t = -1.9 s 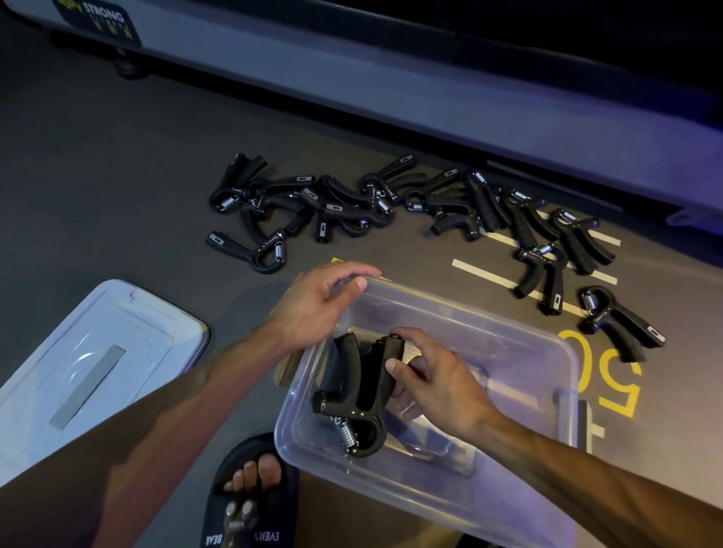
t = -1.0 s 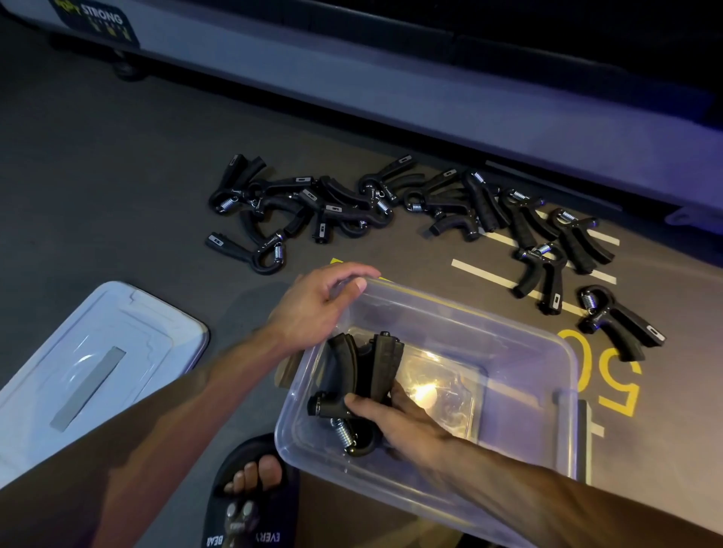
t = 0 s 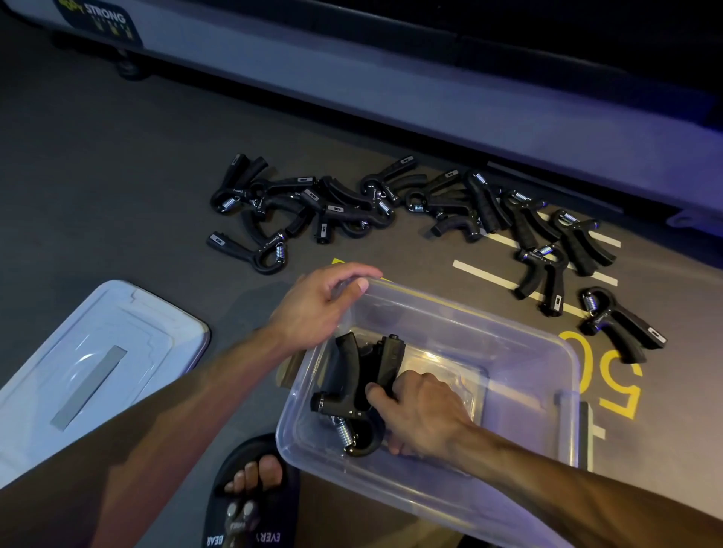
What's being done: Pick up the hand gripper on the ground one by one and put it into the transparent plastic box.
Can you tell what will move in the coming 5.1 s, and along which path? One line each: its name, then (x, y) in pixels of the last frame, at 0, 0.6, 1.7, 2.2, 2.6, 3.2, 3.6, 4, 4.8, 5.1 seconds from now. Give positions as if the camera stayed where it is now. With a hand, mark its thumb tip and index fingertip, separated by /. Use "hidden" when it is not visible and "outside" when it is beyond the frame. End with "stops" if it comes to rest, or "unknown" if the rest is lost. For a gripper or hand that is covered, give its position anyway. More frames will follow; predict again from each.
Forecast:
black hand gripper: (456, 218) (456, 218) (450, 210) (469, 214) (433, 266) (420, 302) (418, 349) (379, 365) (354, 401) (355, 401)
left hand: (365, 277)/(380, 272) (364, 279)/(380, 274) (370, 261)/(380, 284) (363, 252)/(372, 247) (400, 278)/(394, 281) (395, 325)/(403, 293) (386, 286)/(393, 271) (376, 317)/(378, 307) (354, 297)/(369, 274) (352, 294)/(364, 267)
right hand: (370, 388)/(388, 413) (367, 388)/(391, 419) (433, 230)/(432, 223) (486, 206)/(479, 207) (488, 240)/(466, 250) (475, 249)/(441, 286) (438, 280)/(424, 252) (415, 306)/(414, 305) (385, 341)/(384, 347) (378, 362)/(398, 331)

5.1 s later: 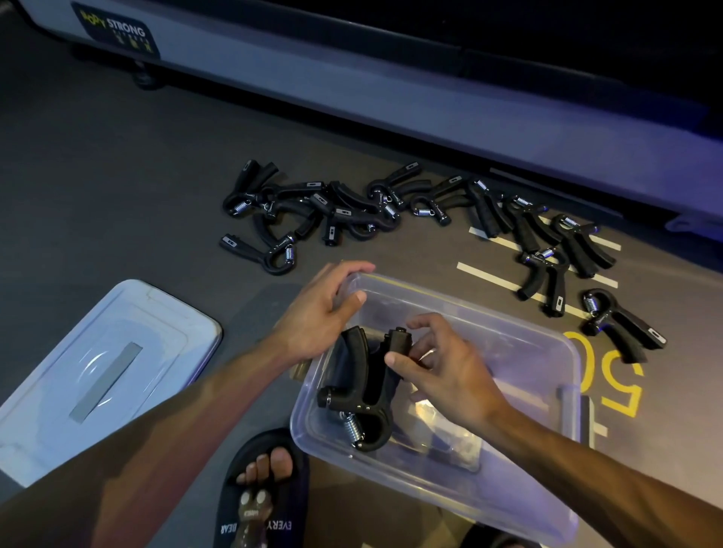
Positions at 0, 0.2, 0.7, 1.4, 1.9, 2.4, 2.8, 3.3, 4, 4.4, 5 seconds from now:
black hand gripper: (546, 277) (546, 277) (546, 277) (546, 277) (546, 277) (546, 277) (546, 277) (546, 277) (546, 277) (546, 277) (535, 263)
left hand: (361, 291)/(373, 266) (361, 290)/(373, 265) (360, 289)/(370, 266) (360, 288)/(371, 266) (360, 289)/(372, 267) (360, 288)/(371, 267) (361, 289)/(372, 268) (362, 288)/(374, 267) (364, 286)/(374, 269) (384, 260)/(395, 270) (384, 264)/(396, 278)
right hand: (387, 355)/(405, 326) (390, 359)/(409, 339) (373, 381)/(396, 378) (368, 386)/(394, 383) (365, 412)/(396, 394) (362, 404)/(389, 383) (353, 411)/(384, 387) (357, 405)/(387, 362) (396, 354)/(423, 330) (520, 254)/(516, 258) (514, 289)/(517, 291)

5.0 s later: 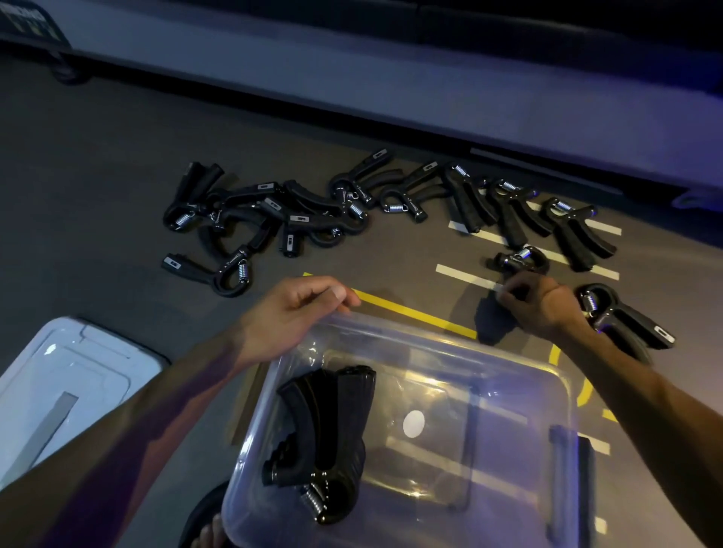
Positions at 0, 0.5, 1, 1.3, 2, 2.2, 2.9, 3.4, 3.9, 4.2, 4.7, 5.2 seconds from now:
black hand gripper: (521, 271) (510, 249) (436, 394) (424, 418) (438, 429) (455, 460) (414, 436) (404, 440) stops
left hand: (337, 291)/(354, 306) (327, 306)/(342, 296) (395, 354)/(416, 340) (415, 408)/(402, 386) (429, 492)/(443, 452) outside/(451, 520) (317, 333)/(332, 311) stops
right hand: (500, 295)/(503, 296) (556, 293)/(551, 275) (431, 501)/(457, 448) (431, 493)/(456, 489) (511, 370)/(484, 417) (496, 379)/(486, 399) (454, 411)/(436, 396) (436, 427)/(433, 400) (425, 429)/(431, 392) (403, 427)/(419, 394) (408, 445)/(416, 430) (409, 444)/(415, 433)

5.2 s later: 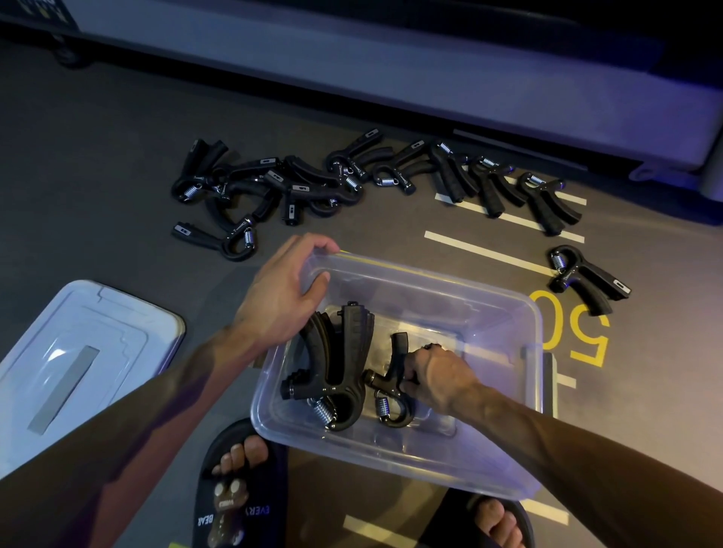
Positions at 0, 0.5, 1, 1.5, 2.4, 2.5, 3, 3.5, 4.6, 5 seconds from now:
black hand gripper: (584, 276) (584, 276) (584, 276) (584, 276) (584, 276) (584, 276) (584, 276) (582, 269) (424, 326) (431, 355)
left hand: (323, 276)/(334, 249) (323, 274)/(335, 249) (324, 274)/(336, 249) (325, 274)/(335, 248) (322, 274)/(334, 248) (322, 274)/(334, 247) (357, 251)/(361, 242) (377, 236)/(378, 242) (413, 300)/(410, 302) (402, 317)/(396, 325)
right hand: (404, 381)/(408, 373) (405, 369)/(405, 360) (409, 375)/(410, 366) (412, 392)/(405, 385) (406, 393)/(406, 382) (407, 394)/(405, 384) (464, 256)/(455, 268) (542, 283)/(550, 260) (419, 363)/(446, 337) (459, 302)/(463, 309)

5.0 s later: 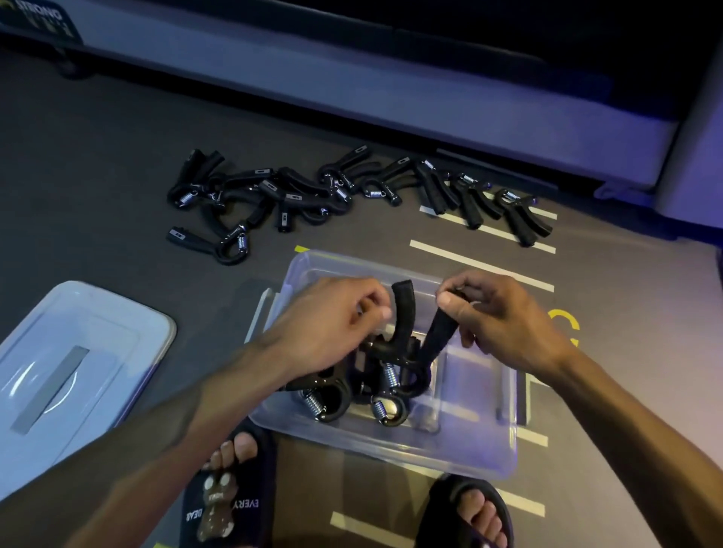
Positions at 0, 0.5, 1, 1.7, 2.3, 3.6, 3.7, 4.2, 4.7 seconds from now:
black hand gripper: (415, 342) (393, 377) (389, 380) (388, 378) (387, 378) (387, 386) stops
black hand gripper: (217, 238) (217, 238) (217, 238) (217, 238) (217, 238) (217, 238) (217, 238) (215, 235) (235, 239)
left hand: (389, 310)/(383, 317) (337, 255)/(345, 252) (333, 252)/(339, 252) (334, 257)/(342, 254) (334, 257)/(342, 254) (318, 244)/(326, 241) (296, 232)/(309, 237) (248, 262)/(242, 244) (247, 261)/(248, 243)
right hand: (440, 297)/(443, 304) (414, 336)/(418, 342) (408, 347)/(411, 342) (404, 352)/(408, 337) (397, 357)/(406, 334) (375, 299)/(376, 288) (365, 256)/(362, 253) (347, 228)/(340, 224) (349, 236)/(344, 228)

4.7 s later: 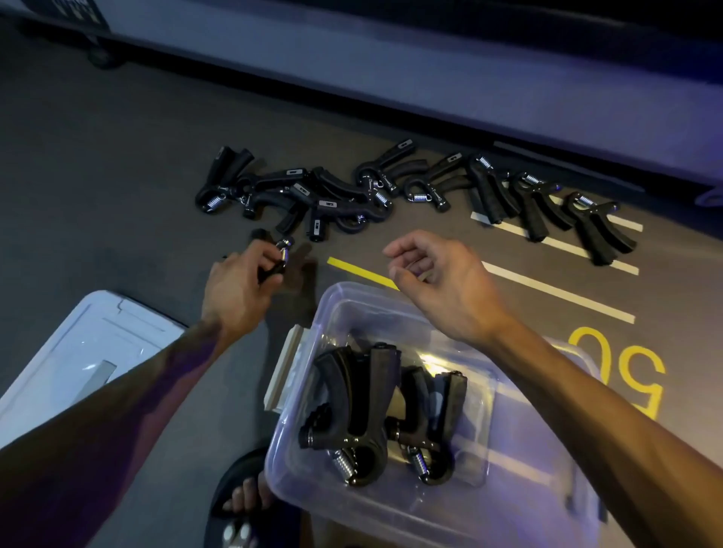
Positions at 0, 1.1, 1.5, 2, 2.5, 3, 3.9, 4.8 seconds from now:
black hand gripper: (262, 253) (450, 403) (470, 457) (435, 444) stops
left hand: (274, 279)/(276, 260) (390, 327)/(392, 329) (352, 328)/(363, 287) stops
right hand: (392, 268)/(386, 257) (492, 326)/(480, 333) (479, 395)/(498, 407) (462, 405)/(459, 413) (444, 409)/(467, 404) (452, 415)/(470, 410) (436, 408)/(463, 399) (435, 413)/(451, 397)

